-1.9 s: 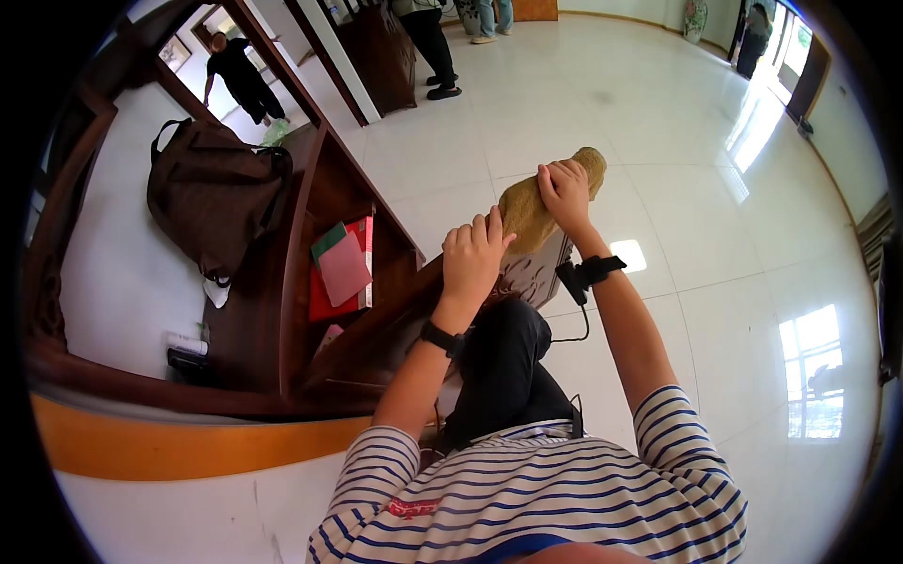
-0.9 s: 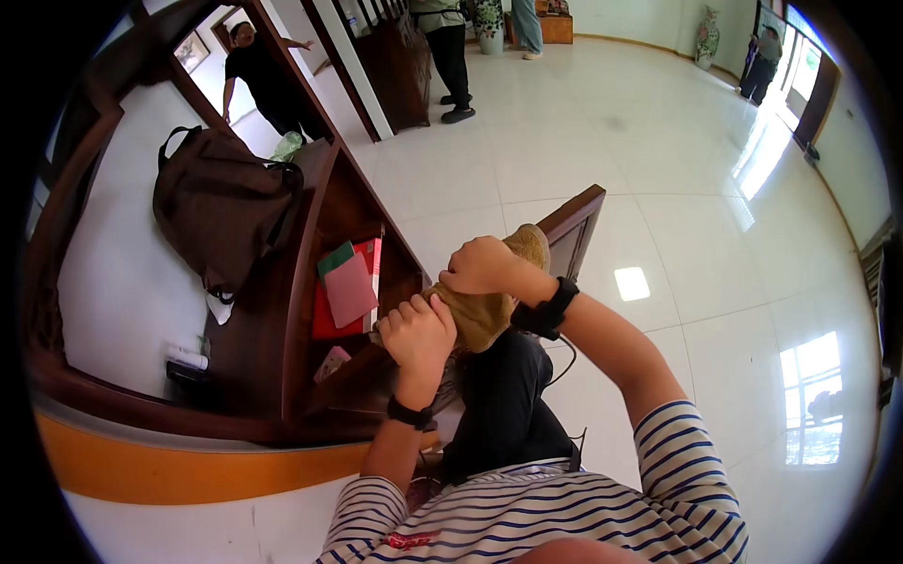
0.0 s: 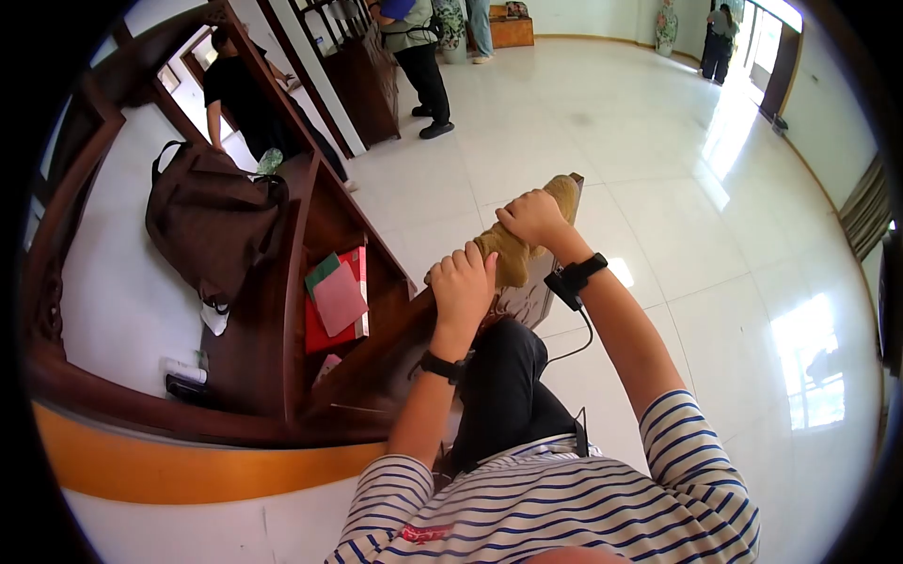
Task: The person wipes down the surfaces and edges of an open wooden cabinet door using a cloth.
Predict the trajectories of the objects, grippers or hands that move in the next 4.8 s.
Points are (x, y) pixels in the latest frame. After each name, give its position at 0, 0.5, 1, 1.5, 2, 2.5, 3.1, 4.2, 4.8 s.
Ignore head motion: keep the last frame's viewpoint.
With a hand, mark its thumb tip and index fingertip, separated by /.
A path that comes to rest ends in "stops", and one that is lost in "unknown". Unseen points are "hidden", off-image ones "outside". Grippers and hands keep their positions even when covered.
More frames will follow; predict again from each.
tan cleaning cloth: (509, 244) (478, 270) (444, 297) (427, 305) (429, 307) (418, 311) (483, 241) (475, 259) (475, 267)
left hand: (491, 254)/(471, 256) (446, 299)/(428, 278) (401, 337)/(382, 317) (389, 340)/(366, 325) (382, 321)/(373, 328) (385, 326)/(376, 332) (472, 251)/(462, 260) (440, 332)/(430, 319) (445, 339)/(446, 338)
right hand: (500, 215)/(519, 223) (467, 243)/(480, 251) (423, 285)/(438, 280) (409, 300)/(423, 290) (395, 294)/(423, 291) (408, 289)/(419, 289) (488, 218)/(494, 220) (550, 255)/(559, 229) (538, 228)/(542, 225)

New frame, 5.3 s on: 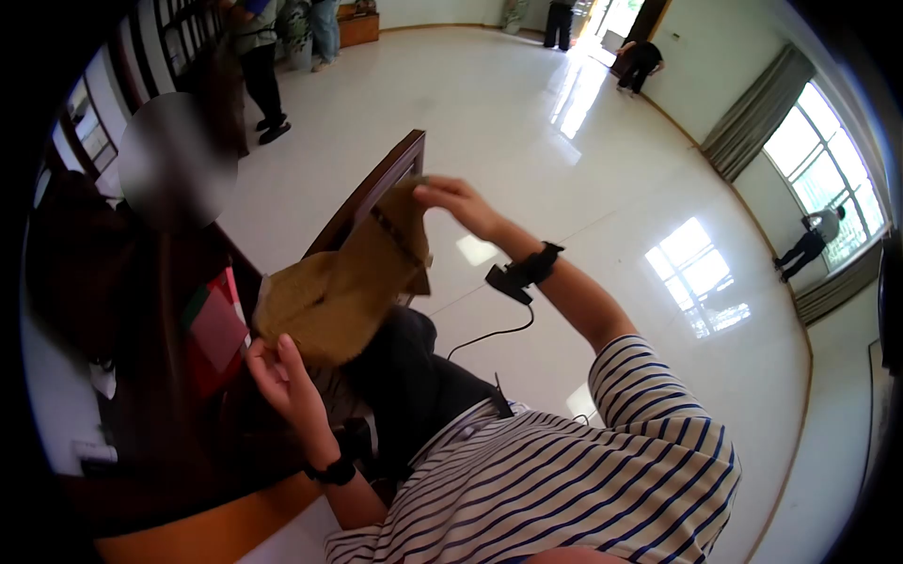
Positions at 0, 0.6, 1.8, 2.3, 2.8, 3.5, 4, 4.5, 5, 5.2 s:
tan cleaning cloth: (346, 285) (291, 286) (298, 309) (299, 304) (309, 307) (297, 313) (288, 309) (325, 344) (336, 384) (333, 367)
left hand: (283, 336)/(281, 338) (199, 408)/(167, 410) (266, 414)/(251, 419) (270, 393)/(265, 382) (268, 413)/(259, 399) (269, 373)/(239, 358) (273, 353)/(248, 337) (333, 396)/(328, 383) (334, 411)/(333, 410) (330, 402)/(329, 400)
right hand: (418, 189)/(413, 202) (353, 140)/(343, 143) (363, 220)/(357, 207) (367, 256)/(365, 251) (381, 255)/(372, 251) (333, 278)/(323, 225) (299, 326)/(280, 273) (328, 361)/(313, 341) (340, 402)/(330, 393) (337, 385)/(341, 380)

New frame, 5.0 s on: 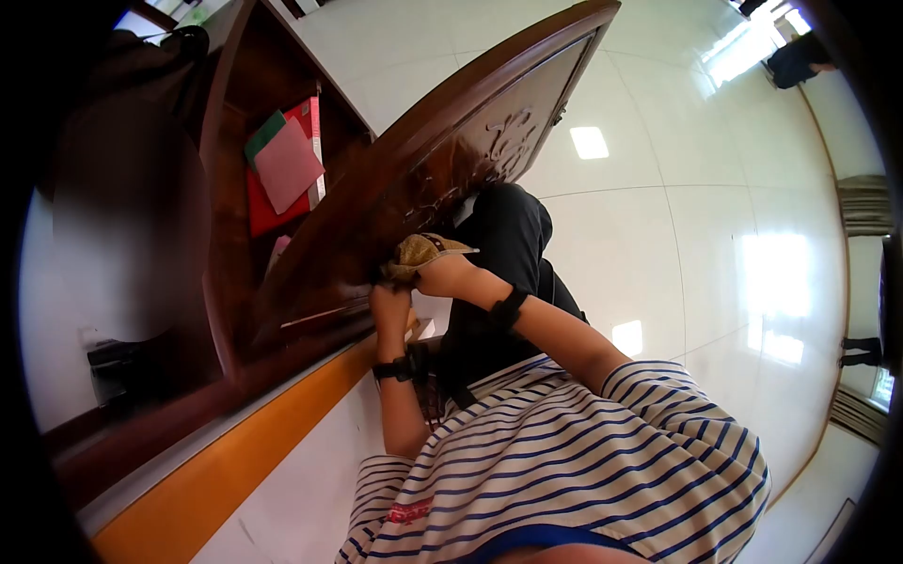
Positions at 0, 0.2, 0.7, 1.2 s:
tan cleaning cloth: (416, 254) (421, 238) (461, 162) (493, 157)
left hand: (404, 283)/(403, 281) (405, 277)/(403, 273) (435, 197)/(431, 210) (475, 196)/(474, 195)
right hand: (416, 279)/(406, 265) (420, 264)/(426, 257) (468, 145)/(456, 138) (501, 150)/(501, 145)

